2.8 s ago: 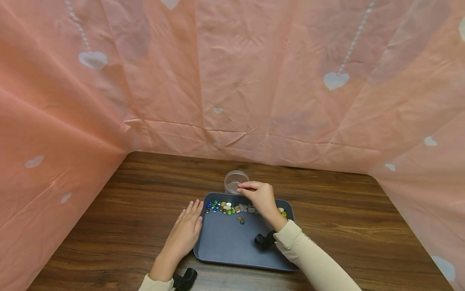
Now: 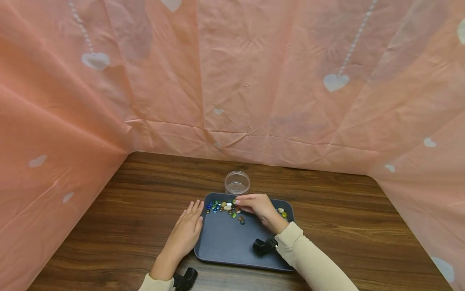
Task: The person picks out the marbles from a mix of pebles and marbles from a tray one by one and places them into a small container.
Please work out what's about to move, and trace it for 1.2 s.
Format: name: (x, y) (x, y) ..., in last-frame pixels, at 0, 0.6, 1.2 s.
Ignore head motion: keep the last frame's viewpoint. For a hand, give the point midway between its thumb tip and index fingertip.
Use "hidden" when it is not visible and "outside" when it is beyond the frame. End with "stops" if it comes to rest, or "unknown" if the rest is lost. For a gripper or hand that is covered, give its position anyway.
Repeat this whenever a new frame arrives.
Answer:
yellow-green glass marble: (235, 201) (243, 183) (239, 179)
right hand: (240, 200) (250, 182) (243, 178)

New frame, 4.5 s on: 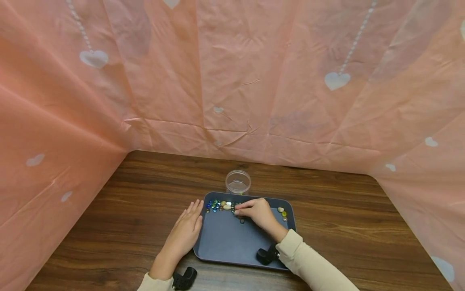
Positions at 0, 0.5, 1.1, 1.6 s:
green glass marble: (236, 212) (238, 203) (241, 186) hidden
right hand: (239, 211) (244, 201) (247, 185) unknown

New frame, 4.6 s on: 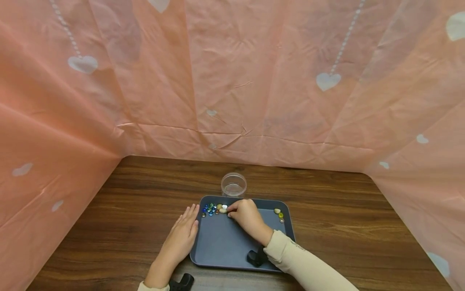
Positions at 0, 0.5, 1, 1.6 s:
dark glass marble: (229, 213) (227, 213) (233, 202) (235, 185)
right hand: (232, 213) (230, 212) (239, 199) (241, 183)

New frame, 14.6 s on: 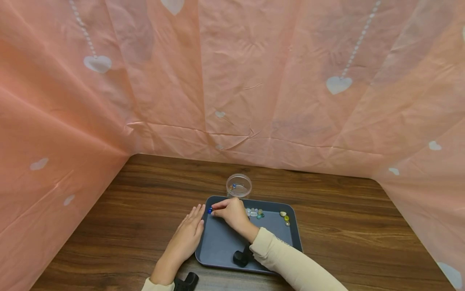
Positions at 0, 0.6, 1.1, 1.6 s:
dark blue glass marble: (210, 211) (211, 214) (211, 215) (223, 202)
right hand: (216, 210) (213, 212) (213, 214) (227, 201)

